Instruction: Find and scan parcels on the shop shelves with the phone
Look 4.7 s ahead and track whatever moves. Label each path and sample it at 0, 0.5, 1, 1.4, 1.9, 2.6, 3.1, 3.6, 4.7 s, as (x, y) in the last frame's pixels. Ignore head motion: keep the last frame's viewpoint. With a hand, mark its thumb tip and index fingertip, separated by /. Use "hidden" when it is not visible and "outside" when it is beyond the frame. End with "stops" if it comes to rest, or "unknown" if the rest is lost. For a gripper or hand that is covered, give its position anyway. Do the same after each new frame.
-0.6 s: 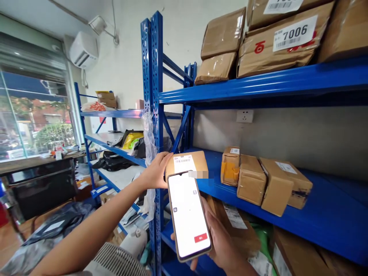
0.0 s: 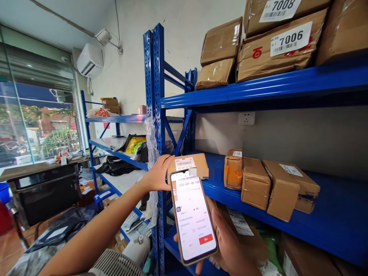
small cardboard box with white label: (187, 168) (187, 167) (187, 167) (188, 167) (187, 168) (180, 159) (193, 170) (196, 171) (202, 172)
smartphone: (194, 216) (195, 217) (196, 216) (196, 214) (200, 214) (211, 215) (212, 216) (217, 218) (218, 220)
left hand: (176, 185)/(175, 157) (175, 185)/(175, 157) (174, 184)/(175, 157) (174, 185)/(175, 157) (173, 184)/(174, 157) (165, 176)/(163, 147) (178, 186)/(181, 158) (181, 186)/(182, 159) (188, 186)/(189, 159)
right hand: (212, 207)/(191, 194) (200, 243)/(196, 193) (193, 252)/(197, 192) (193, 250)/(196, 193) (207, 246)/(203, 193) (217, 240)/(216, 195) (215, 246)/(214, 200) (215, 235)/(219, 204) (218, 240)/(217, 208)

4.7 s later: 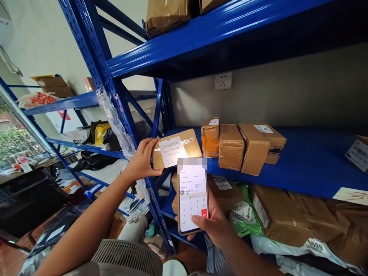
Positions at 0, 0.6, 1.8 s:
right hand: (191, 218)/(193, 183) (197, 195)/(191, 182) (199, 213)/(199, 181)

